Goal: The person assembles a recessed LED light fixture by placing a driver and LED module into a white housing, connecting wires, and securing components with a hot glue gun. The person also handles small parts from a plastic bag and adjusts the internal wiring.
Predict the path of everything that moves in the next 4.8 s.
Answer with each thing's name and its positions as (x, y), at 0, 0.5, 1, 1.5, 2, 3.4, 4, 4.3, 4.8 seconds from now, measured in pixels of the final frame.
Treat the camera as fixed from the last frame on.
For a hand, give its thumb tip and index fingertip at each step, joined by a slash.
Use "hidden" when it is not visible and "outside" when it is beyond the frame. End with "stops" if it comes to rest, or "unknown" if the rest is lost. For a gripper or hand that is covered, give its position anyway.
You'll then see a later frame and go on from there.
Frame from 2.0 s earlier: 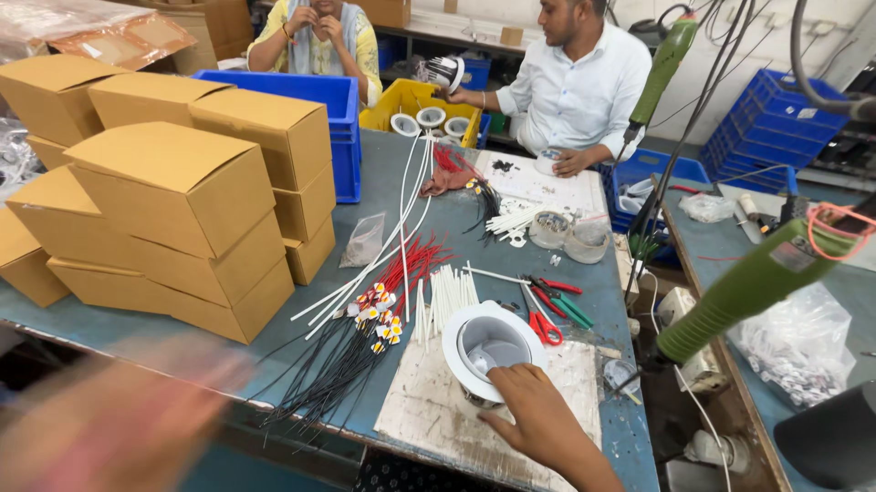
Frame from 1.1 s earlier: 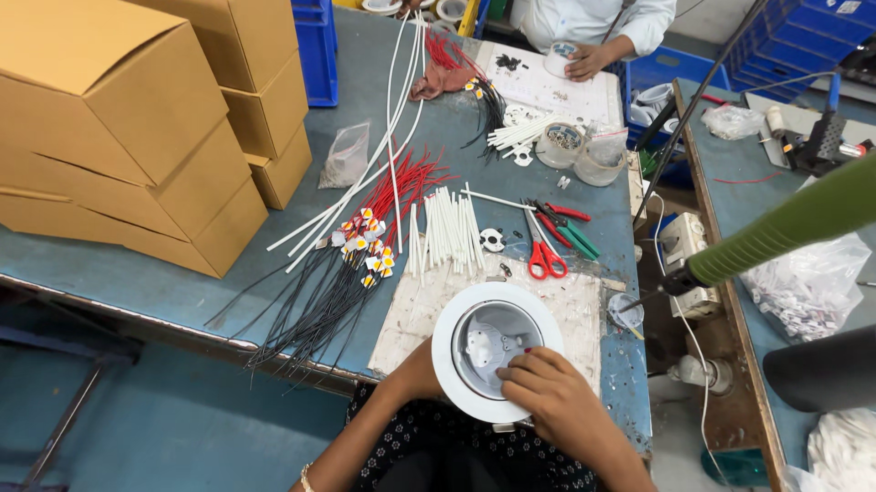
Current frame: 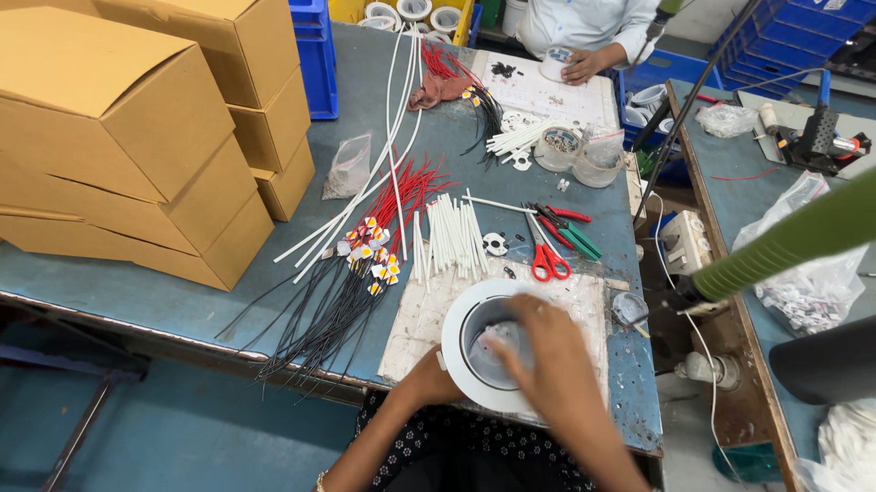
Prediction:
white round light housing: (506, 344) (502, 345) (506, 337) (517, 332) (520, 336) (510, 333) (506, 327) stops
LED chip with red and black wires: hidden hidden hidden hidden hidden hidden (354, 243) (329, 255) (408, 317)
left hand: (484, 384)/(489, 354) (491, 388)/(493, 340) (492, 399)/(496, 340) (494, 391)/(474, 303) (495, 392)/(478, 307) (435, 341)/(443, 314) (362, 247)/(355, 246) (329, 228)/(326, 226) (397, 489)/(418, 486)
right hand: (490, 343)/(513, 305) (517, 313)/(532, 304) (538, 325)/(535, 321) (548, 331)/(542, 333) (546, 326)/(550, 324) (565, 305)/(557, 297) (631, 391)/(622, 376) (655, 396)/(656, 385) (640, 347)/(641, 331)

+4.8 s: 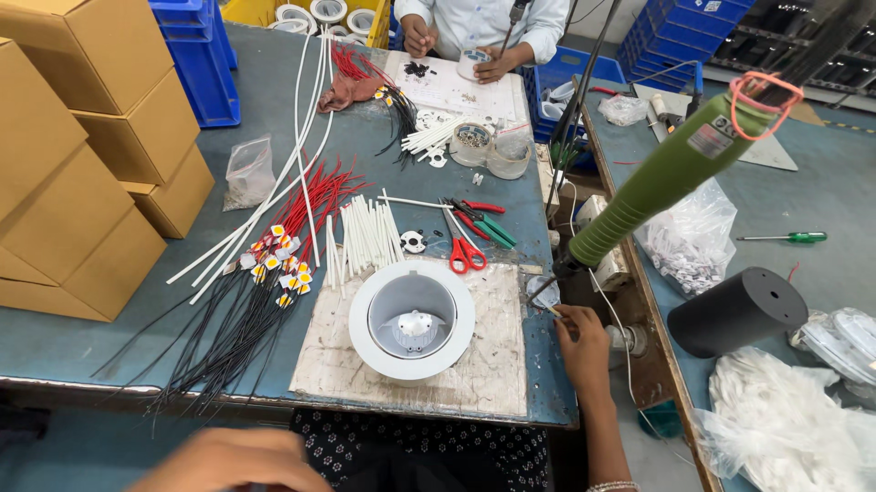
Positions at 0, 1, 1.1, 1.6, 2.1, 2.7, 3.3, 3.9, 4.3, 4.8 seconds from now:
LED chip with red and black wires: (320, 319) (480, 414) (479, 413) (502, 393) (500, 387) (503, 390) (506, 390) (510, 386) stops
small paste applicator stick: (552, 310) (561, 300) (560, 301) (559, 308) (538, 395) (502, 388) (507, 397) (517, 383) (507, 390) (507, 391)
left hand: outside (470, 422)/(477, 419) (468, 419)/(476, 418) (491, 400)/(490, 407) (489, 388)/(492, 393) stops
right hand: (558, 322)/(557, 308) (570, 299)/(565, 298) (571, 296)/(567, 297) (580, 312)/(574, 312) (551, 395)/(547, 384) (512, 417)/(515, 407) (526, 427)/(524, 411) (546, 393)/(538, 385) (533, 413)/(532, 401) (527, 418)/(527, 407)

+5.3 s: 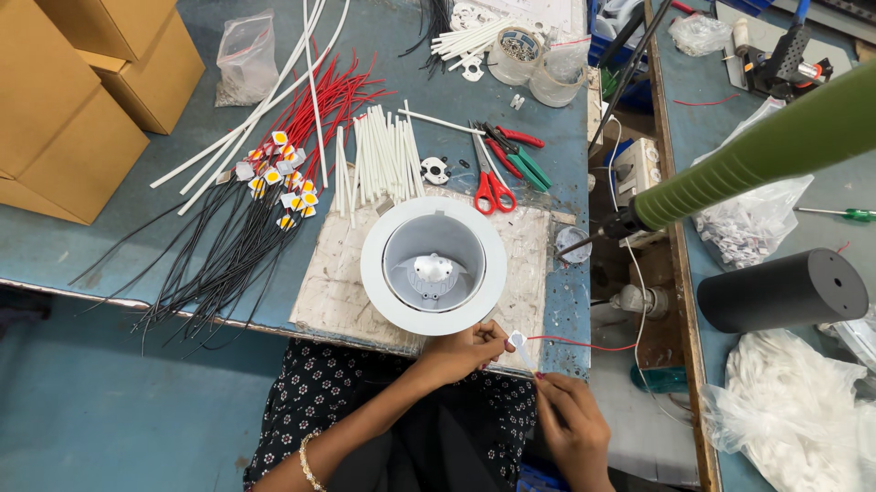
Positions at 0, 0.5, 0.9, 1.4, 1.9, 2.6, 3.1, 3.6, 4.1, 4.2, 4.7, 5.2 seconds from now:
LED chip with red and black wires: (516, 339) (518, 343) (517, 390) (438, 253) (446, 261) (448, 261) (445, 279) stops
small paste applicator stick: (527, 361) (592, 264) hidden hidden hidden hidden hidden hidden hidden hidden hidden hidden
left hand: (507, 346)/(507, 353) (507, 350)/(507, 356) (488, 400)/(490, 397) (394, 263)/(404, 250) (394, 245)/(396, 244) (375, 403)/(382, 390) (349, 304)/(350, 298) (342, 297)/(341, 285) (356, 297)/(353, 279) stops
right hand: (541, 392)/(544, 382) (607, 269)/(605, 262) (580, 323)/(563, 317) (493, 289)/(439, 258) (474, 285)/(440, 263) (481, 286)/(449, 263) outside (813, 420)/(792, 402) (777, 395)/(784, 373) (779, 394)/(787, 367) (800, 403)/(807, 366) (852, 399)/(848, 399)

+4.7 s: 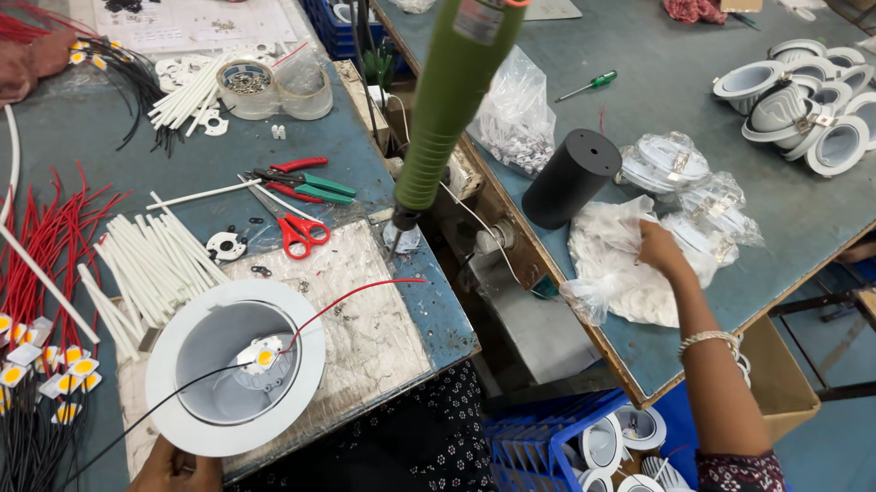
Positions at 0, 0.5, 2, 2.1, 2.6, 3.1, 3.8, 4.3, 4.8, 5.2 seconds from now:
plastic bag of white parts: (624, 262) (633, 262) (559, 273) stops
bunch of white plastic LED holders: hidden (663, 223) (208, 198) (232, 218) (227, 243) stops
white plastic LED holder ring: hidden hidden hidden hidden (195, 222) outside outside (209, 395) (154, 446) (271, 373)
left hand: (210, 426)/(191, 404) (208, 429)/(185, 408) (202, 427)/(200, 424) (200, 428)/(200, 426) (211, 427)/(210, 425) (165, 482)/(151, 444) (184, 424)/(211, 400) outside (148, 451)/(99, 418) (253, 356)/(248, 343)
right hand: (637, 253)/(627, 222) (659, 232)/(660, 231) (230, 211)/(207, 195) (247, 219)/(224, 207) (223, 215)/(180, 204) (198, 423)/(189, 413) (221, 468)/(147, 411) (284, 377)/(260, 349) (363, 424)/(375, 397) (346, 385)/(350, 391)

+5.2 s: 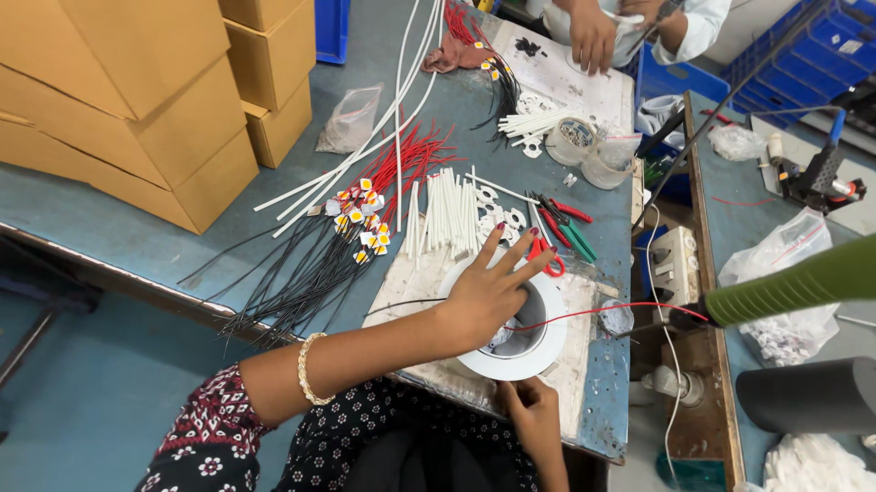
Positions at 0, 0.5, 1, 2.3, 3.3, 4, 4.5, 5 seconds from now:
left hand: (498, 311)/(500, 300) (495, 311)/(498, 307) (499, 308)/(504, 302) (492, 312)/(495, 308) (486, 322)/(491, 315) (484, 319)/(493, 315) (492, 315)/(494, 314) (503, 313)/(506, 305)
right hand: (503, 383)/(500, 389) (508, 379)/(505, 384) (512, 378)/(509, 383) (513, 379)/(510, 389) (564, 344)/(561, 334) (539, 332)/(549, 325) (563, 336)/(567, 322) (516, 321)/(521, 298)

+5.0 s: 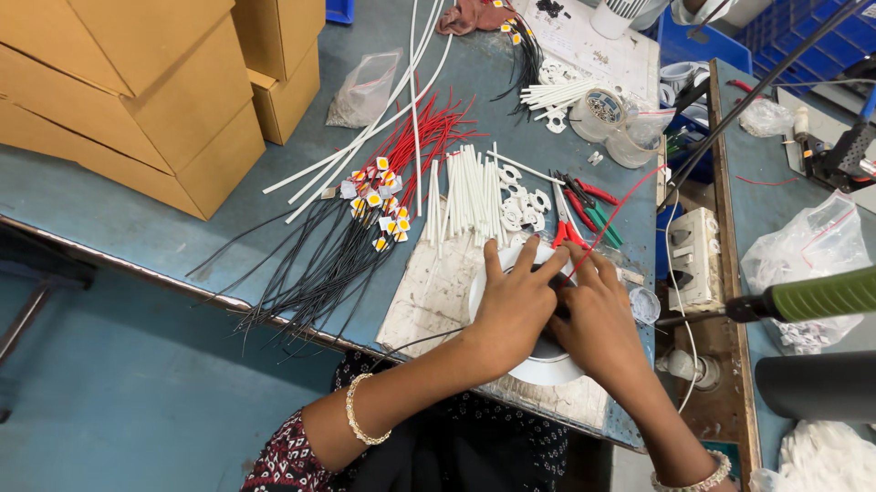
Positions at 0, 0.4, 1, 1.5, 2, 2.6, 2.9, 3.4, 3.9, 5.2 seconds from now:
green electric screwdriver: (819, 297) (819, 297) (835, 296) (814, 414) (776, 282) (750, 267) (741, 261) (741, 249) (750, 228) (759, 215)
right hand: (553, 321)/(557, 297) (554, 320)/(556, 297) (837, 326)/(813, 271) outside outside/(747, 282) (828, 345)/(713, 249) (791, 338)/(694, 247) (801, 315)/(699, 243) (789, 306)/(693, 240) (840, 296)/(720, 235)

